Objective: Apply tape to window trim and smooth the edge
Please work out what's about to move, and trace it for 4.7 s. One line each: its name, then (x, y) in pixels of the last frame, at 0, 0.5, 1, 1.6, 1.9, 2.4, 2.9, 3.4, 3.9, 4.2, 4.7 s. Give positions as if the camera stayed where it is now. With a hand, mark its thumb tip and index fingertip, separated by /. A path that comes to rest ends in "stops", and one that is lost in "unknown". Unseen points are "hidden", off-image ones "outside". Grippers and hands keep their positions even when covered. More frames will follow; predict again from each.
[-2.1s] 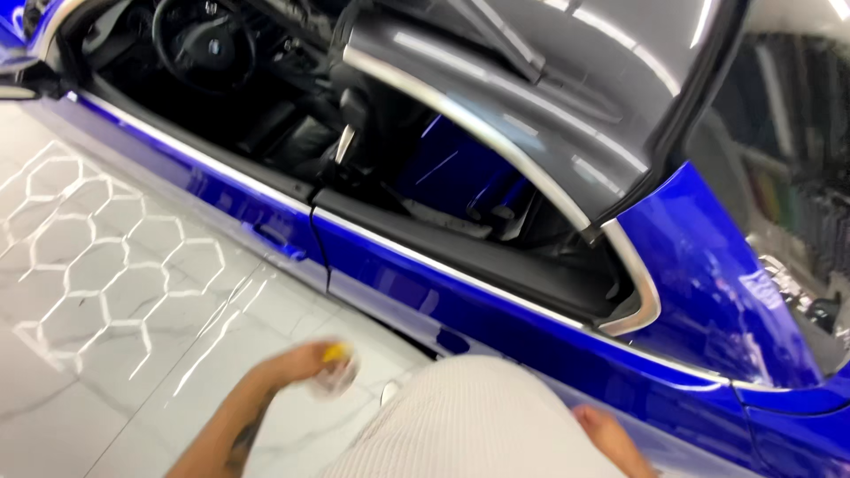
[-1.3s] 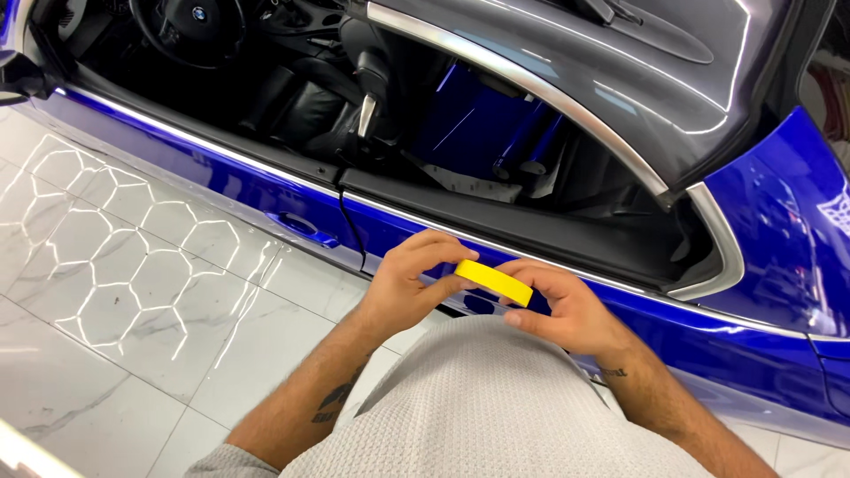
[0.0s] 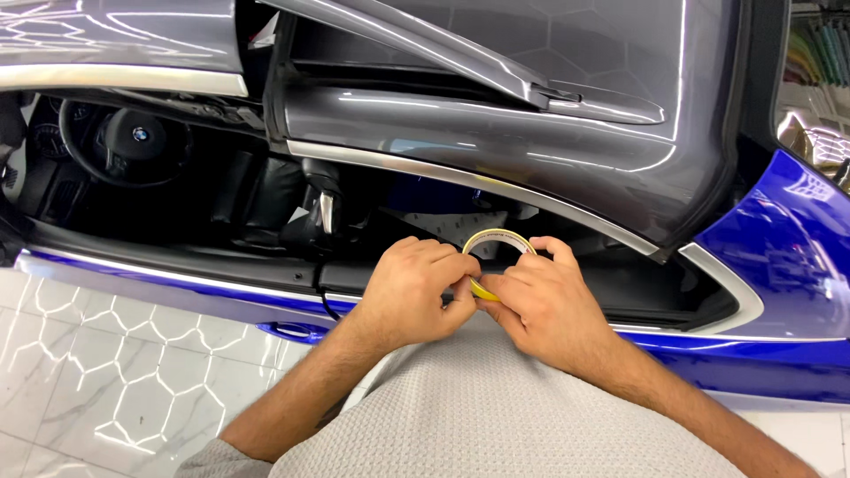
yellow masking tape roll: (499, 264) (486, 261) (488, 271) (493, 264) (488, 265) (490, 267) (483, 289) (485, 335) (491, 304) (472, 293) (472, 291)
left hand: (466, 278)/(476, 276) (448, 263)/(461, 268) (452, 277)/(464, 279) (456, 279)/(453, 268) (449, 278)/(445, 280) (424, 283)/(432, 259) (448, 291)/(444, 291) (452, 324)/(446, 327) (433, 312)/(427, 270) (465, 308)/(457, 279) (442, 271)/(440, 274)
right hand: (478, 303)/(482, 286) (465, 293)/(468, 282) (470, 303)/(472, 289) (468, 300)/(472, 286) (463, 296)/(468, 284) (464, 304)/(470, 289) (470, 333)/(488, 281) (486, 324)/(458, 299) (477, 311)/(461, 298) (462, 296)/(456, 290) (482, 312)/(472, 250)

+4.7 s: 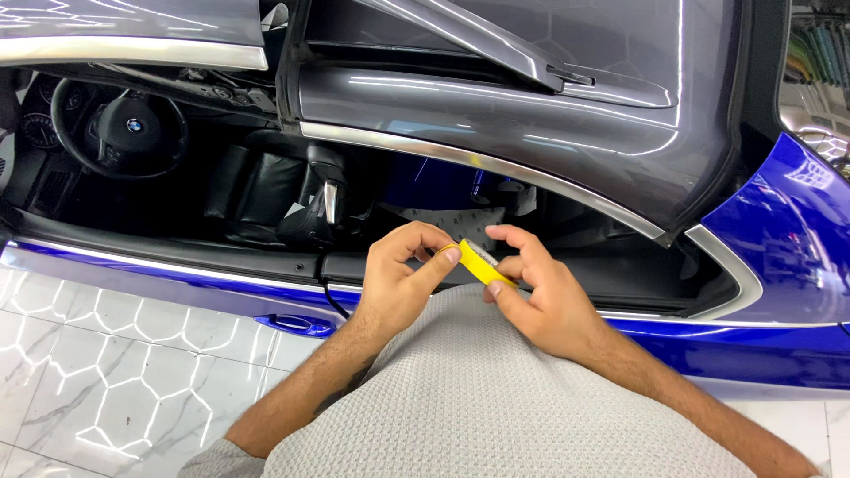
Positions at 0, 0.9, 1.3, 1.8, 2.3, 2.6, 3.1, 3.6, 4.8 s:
yellow masking tape roll: (487, 270) (461, 268) (465, 283) (461, 278) (434, 276) (443, 269) (479, 283) (481, 274) (600, 87)
left hand: (457, 249)/(455, 252) (457, 257)/(453, 247) (452, 267)/(454, 262) (451, 266)/(452, 259) (442, 257)/(421, 250) (446, 240)/(432, 246) (408, 213)/(426, 239) (426, 239)/(417, 235) outside
right hand: (497, 290)/(487, 228) (483, 267)/(479, 241) (462, 267)/(462, 264) (496, 264)/(496, 275) (629, 369)/(651, 378) (584, 335)/(586, 313) (460, 281)/(447, 254) (471, 282)/(459, 249) (602, 40)/(580, 36)

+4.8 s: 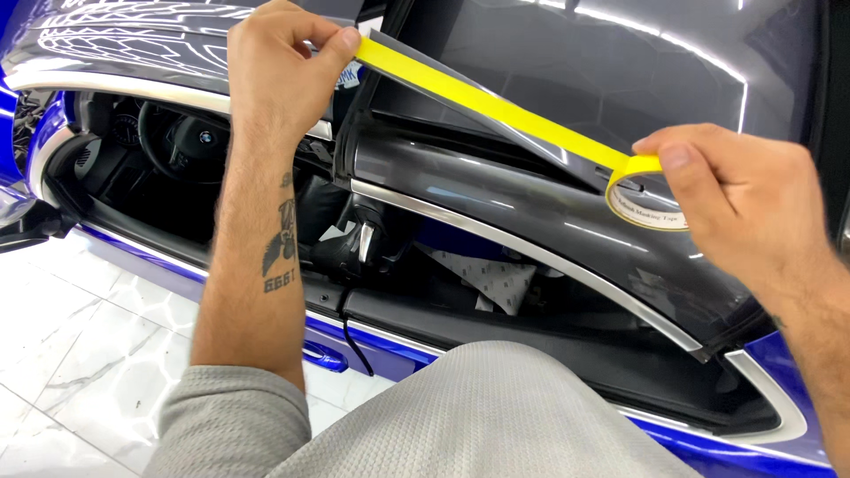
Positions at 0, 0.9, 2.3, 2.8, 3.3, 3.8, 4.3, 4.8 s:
yellow masking tape roll: (651, 194) (622, 171) (613, 189) (613, 189) (597, 185) (591, 178) (594, 178) (672, 207)
left hand: (351, 30)/(345, 38) (361, 39)/(354, 50) (369, 42)/(359, 50) (356, 41)/(340, 50) (362, 47)/(352, 55) (364, 44)/(338, 17) (397, 63)/(381, 24) (415, 75)/(417, 49)
right hand: (658, 152)/(636, 142) (609, 152)/(608, 165) (601, 172)/(596, 162) (601, 173)/(607, 175) (593, 174)/(606, 185) (591, 170)/(613, 194) (590, 173)/(610, 187) (653, 202)/(634, 177)

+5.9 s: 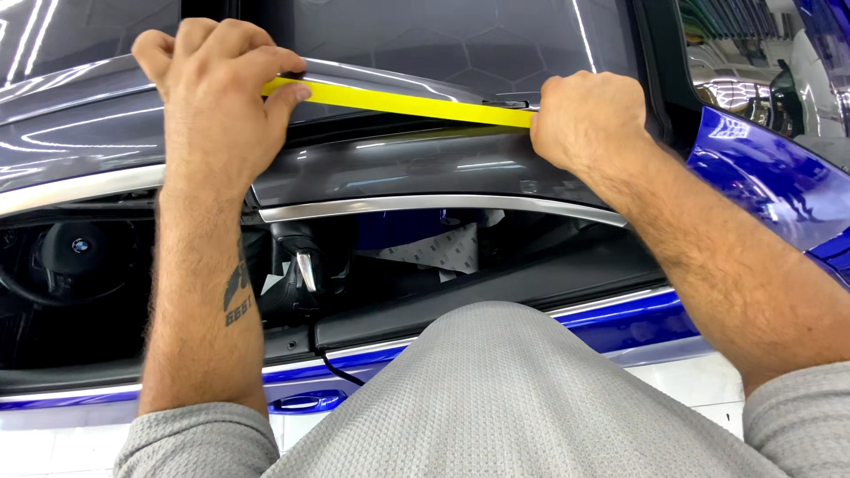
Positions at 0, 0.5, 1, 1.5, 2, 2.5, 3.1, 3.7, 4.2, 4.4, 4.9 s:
yellow masking tape roll: (545, 119) hidden hidden hidden hidden hidden hidden (612, 212) (634, 271) (627, 279) (649, 281)
left hand: (305, 83)/(299, 65) (444, 101)/(435, 84) (496, 116)/(483, 100) (496, 118)/(495, 103) (491, 117)/(486, 100) (497, 106)/(500, 110) (490, 112)/(498, 113) (506, 97)/(513, 92) (495, 117)/(490, 101) (488, 119)/(488, 101) (465, 191)/(469, 196)
right hand: (543, 116)/(565, 123) (554, 125)/(557, 129) (553, 125)/(551, 123) (549, 123)/(550, 121) (550, 120)/(550, 123) (553, 122)/(548, 127) (546, 132)/(539, 144) (601, 198)/(599, 209) (619, 263)/(611, 261) (609, 271)/(603, 271) (628, 275)/(620, 272)

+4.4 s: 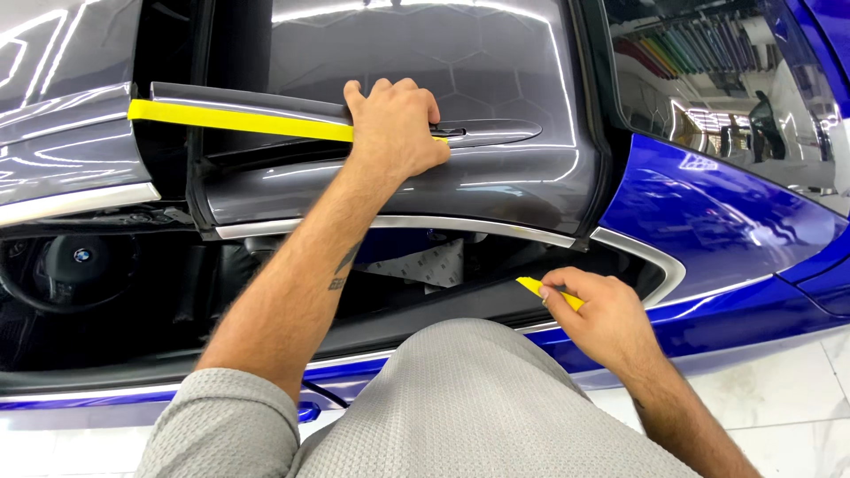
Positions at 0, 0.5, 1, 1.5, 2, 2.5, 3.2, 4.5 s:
yellow masking tape roll: (567, 300) (590, 303) (566, 300) (537, 304) (536, 304) (544, 309) (536, 310) (465, 313)
left hand: (433, 145)/(435, 128) (397, 213)/(399, 218) (457, 220)/(432, 145) (312, 174)/(214, 94) (351, 226)/(337, 215) (201, 145)/(171, 111) (286, 254)/(250, 232) (445, 317)/(437, 290)
right hand: (550, 292)/(546, 291) (568, 297)/(563, 293) (549, 302)/(542, 300) (522, 299)/(519, 297) (521, 298)/(521, 295) (528, 305)/(526, 301) (520, 307)/(518, 305) (449, 318)/(443, 299)

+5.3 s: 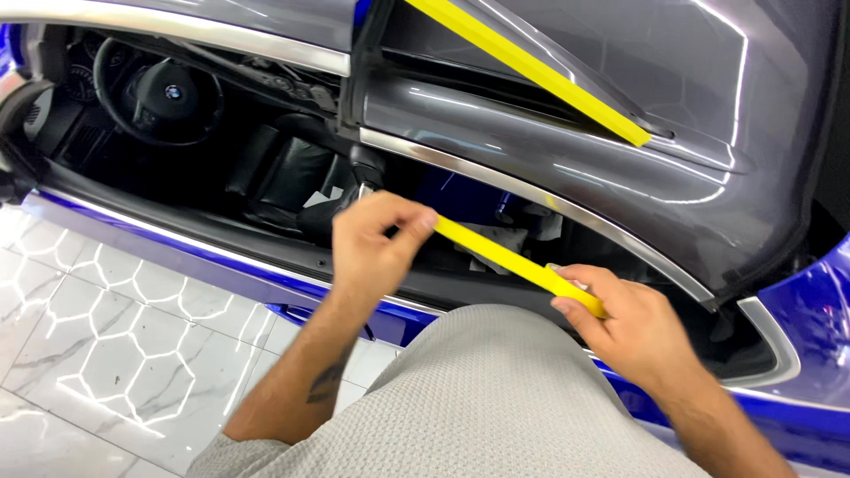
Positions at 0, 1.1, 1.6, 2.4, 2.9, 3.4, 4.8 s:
yellow masking tape roll: (579, 295) (532, 192) (532, 191) (549, 203) (584, 213) (748, 283) (671, 298)
left hand: (434, 214)/(433, 216) (362, 133)/(357, 128) (359, 141)/(359, 131) (400, 169)/(392, 140) (391, 176)/(380, 148) (414, 196)/(412, 185) (388, 207)/(387, 198)
right hand: (562, 302)/(562, 269) (524, 196)/(528, 192) (525, 191)/(530, 189) (531, 213)/(535, 172) (572, 219)/(560, 192) (720, 265)/(705, 239) (641, 293)/(653, 283)

